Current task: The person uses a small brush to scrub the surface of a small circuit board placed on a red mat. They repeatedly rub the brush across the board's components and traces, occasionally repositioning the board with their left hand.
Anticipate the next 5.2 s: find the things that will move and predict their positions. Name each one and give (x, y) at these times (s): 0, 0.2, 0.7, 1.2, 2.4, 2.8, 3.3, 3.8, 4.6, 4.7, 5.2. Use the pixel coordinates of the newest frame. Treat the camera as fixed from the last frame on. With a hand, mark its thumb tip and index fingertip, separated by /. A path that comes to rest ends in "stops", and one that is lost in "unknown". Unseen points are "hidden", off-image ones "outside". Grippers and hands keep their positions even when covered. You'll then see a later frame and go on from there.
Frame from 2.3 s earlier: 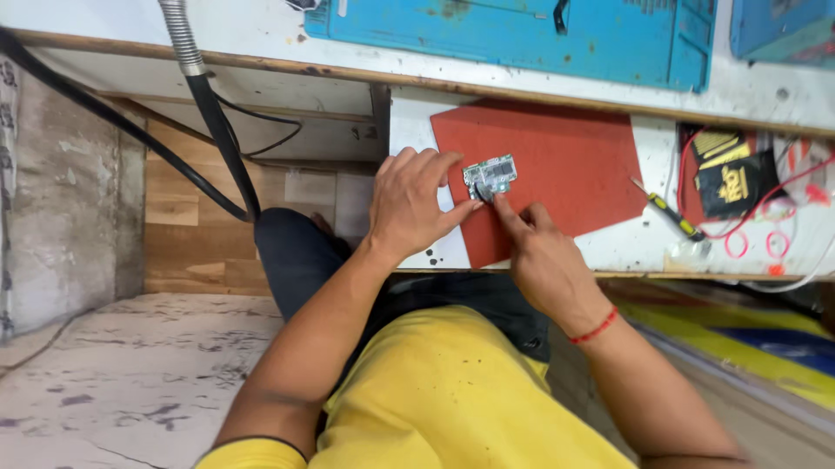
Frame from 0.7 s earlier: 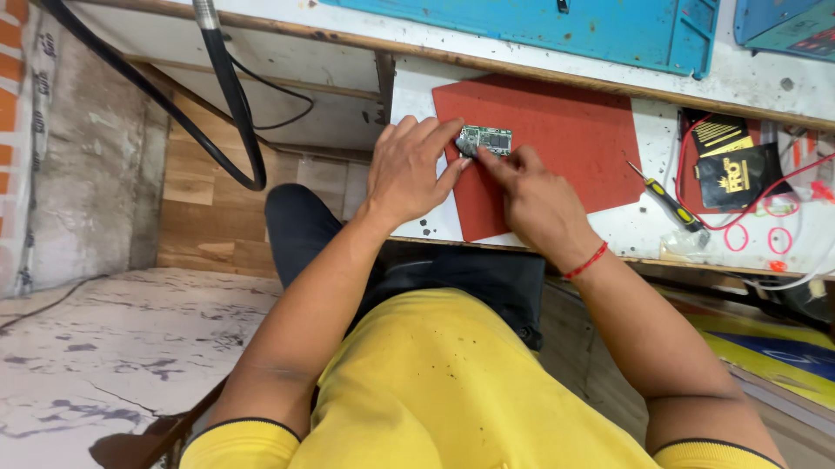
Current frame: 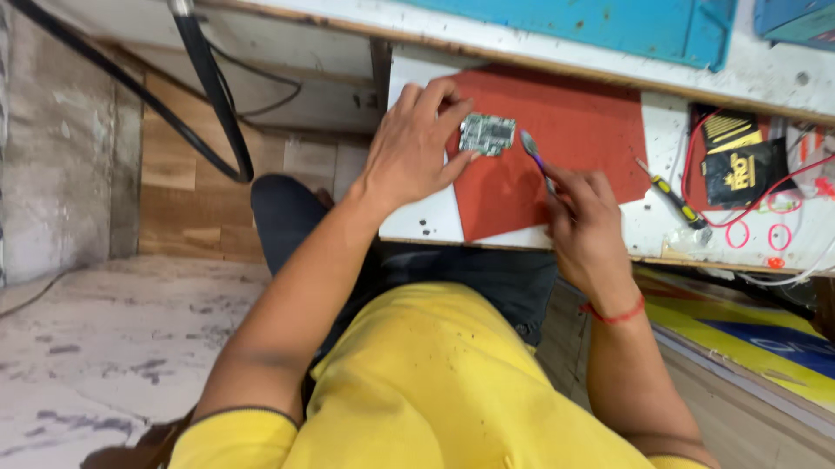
small purple toothbrush: (539, 162) (511, 139) (511, 150) (510, 150) (508, 148) (482, 149) (483, 156) (493, 153) (494, 136) (485, 150) (491, 146)
left hand: (472, 155)/(469, 108) (476, 165)/(453, 121) (476, 168)/(464, 125) (480, 171)/(459, 136) (478, 169)/(458, 137) (476, 170)/(458, 138) (477, 165)/(464, 130) (477, 167)/(463, 133) (480, 181)/(468, 131) (474, 176)/(464, 129) (478, 172)/(465, 129)
right hand: (553, 198)/(547, 168) (531, 185)/(516, 147) (531, 202)/(516, 150) (536, 199)/(517, 149) (548, 172)/(504, 138) (522, 192)/(489, 151) (529, 203)/(491, 153) (529, 203)/(501, 154) (520, 182)/(504, 137) (516, 207)/(494, 159) (519, 195)/(495, 150)

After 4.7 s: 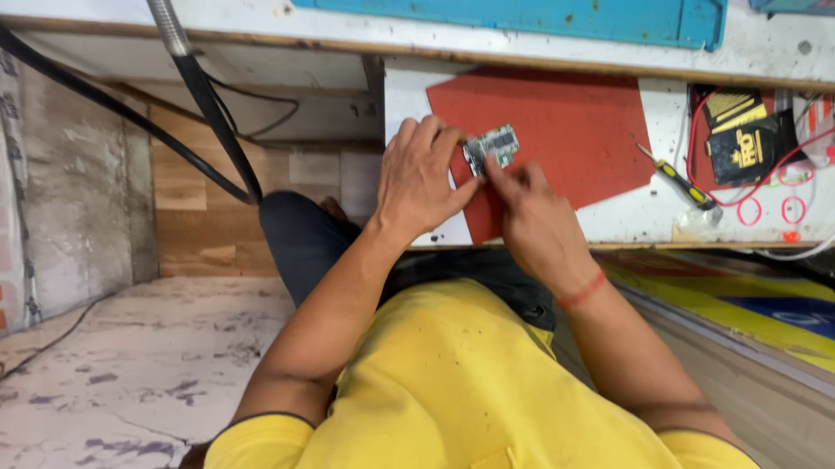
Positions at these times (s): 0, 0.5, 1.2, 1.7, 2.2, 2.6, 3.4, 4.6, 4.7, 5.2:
small purple toothbrush: (484, 155) (489, 151) (490, 153) (487, 164) (490, 153) (489, 144) (507, 149) (488, 158) (515, 148) (509, 147)
right hand: (518, 207)/(493, 163) (519, 196)/(493, 154) (524, 198)/(494, 158) (518, 205)/(490, 166) (522, 199)/(494, 157) (520, 192)/(494, 145) (530, 185)/(507, 148) (523, 207)/(499, 167) (538, 185)/(519, 145) (539, 189)/(515, 149)

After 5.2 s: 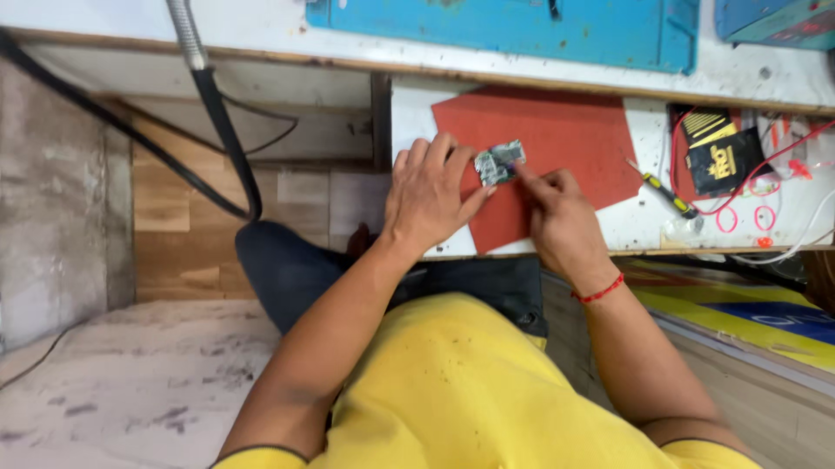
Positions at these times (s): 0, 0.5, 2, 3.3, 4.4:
small purple toothbrush: (511, 163) (510, 165) (528, 149) (520, 174) (513, 174)
left hand: (490, 190)/(473, 149) (487, 193)/(476, 151) (485, 192)/(474, 154) (481, 195)/(467, 166) (486, 189)/(470, 158)
right hand: (540, 203)/(517, 165) (538, 205)/(512, 164) (554, 186)/(537, 147) (534, 215)/(528, 177) (537, 205)/(517, 176)

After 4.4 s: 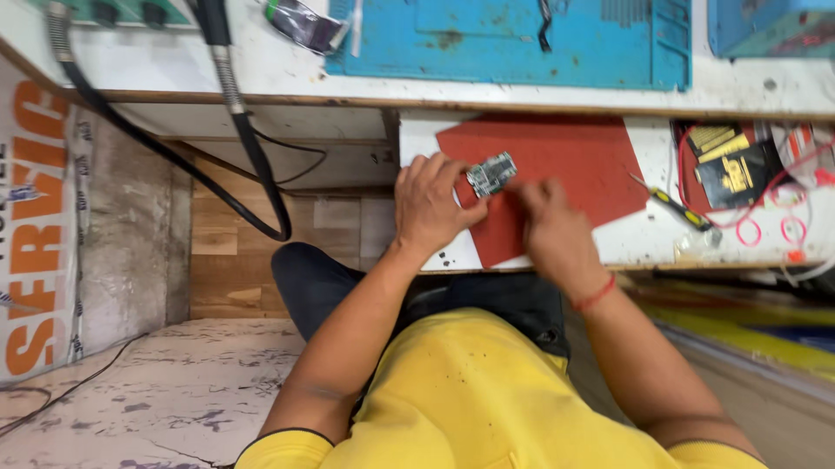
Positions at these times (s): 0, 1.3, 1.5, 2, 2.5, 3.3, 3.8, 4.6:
small purple toothbrush: (509, 185) (484, 164) (502, 167) (508, 179) (491, 177) (500, 172) (510, 153) (475, 182)
left hand: (483, 201)/(466, 173) (475, 195)/(460, 161) stops
right hand: (533, 213)/(512, 187) (511, 199)/(491, 172) (527, 194)/(512, 170) (545, 226)/(518, 184) (530, 210)/(497, 174) (533, 208)/(502, 173) (535, 184)/(514, 147) (514, 217)/(482, 186)

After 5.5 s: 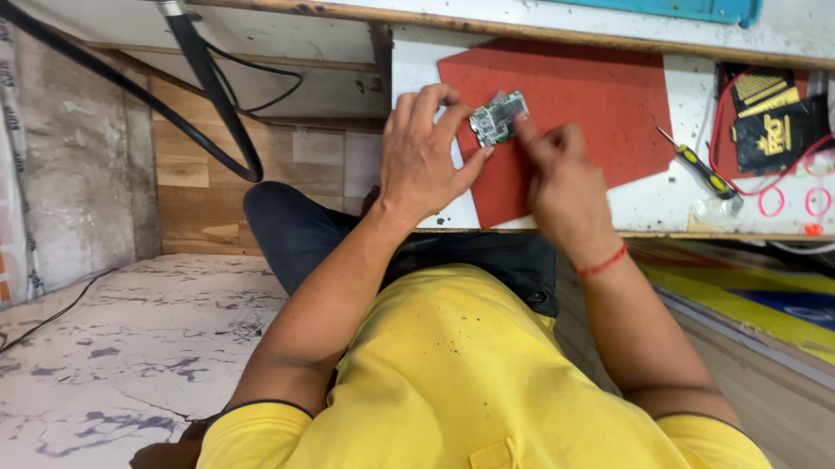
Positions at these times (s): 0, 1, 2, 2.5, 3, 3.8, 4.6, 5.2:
small purple toothbrush: (514, 116) (486, 132) (495, 126) (487, 144) (498, 141) (503, 122) (514, 105) (514, 113)
left hand: (484, 154)/(467, 114) (479, 150)/(462, 112) (493, 337)/(490, 327) (484, 155)/(472, 112) (484, 154)/(465, 104) (482, 152)/(463, 125) (483, 154)/(463, 119) (481, 154)/(462, 117)
right hand: (544, 168)/(517, 121) (527, 179)/(495, 135) (522, 162)/(502, 124) (530, 192)/(497, 149) (538, 189)/(503, 142) (533, 168)/(506, 122) (545, 152)/(521, 104) (543, 155)/(518, 111)

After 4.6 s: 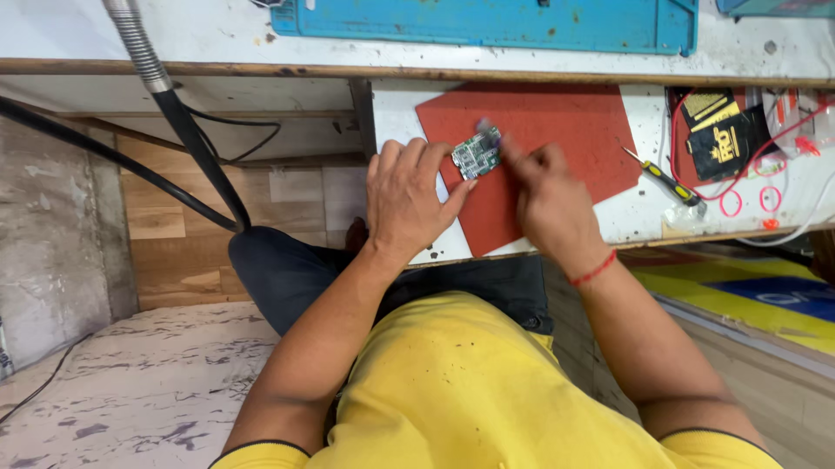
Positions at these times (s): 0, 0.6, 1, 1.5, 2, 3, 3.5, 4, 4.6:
small purple toothbrush: (494, 138) (495, 145) (472, 167) (483, 156) (484, 162) (481, 158) (476, 168) (474, 169) (498, 148)
right hand: (527, 180)/(501, 137) (525, 182)/(498, 143) (509, 206)/(477, 167) (517, 196)/(488, 157) (519, 201)/(487, 161) (520, 197)/(483, 157) (512, 211)/(481, 172) (512, 213)/(481, 173) (531, 183)/(498, 141)

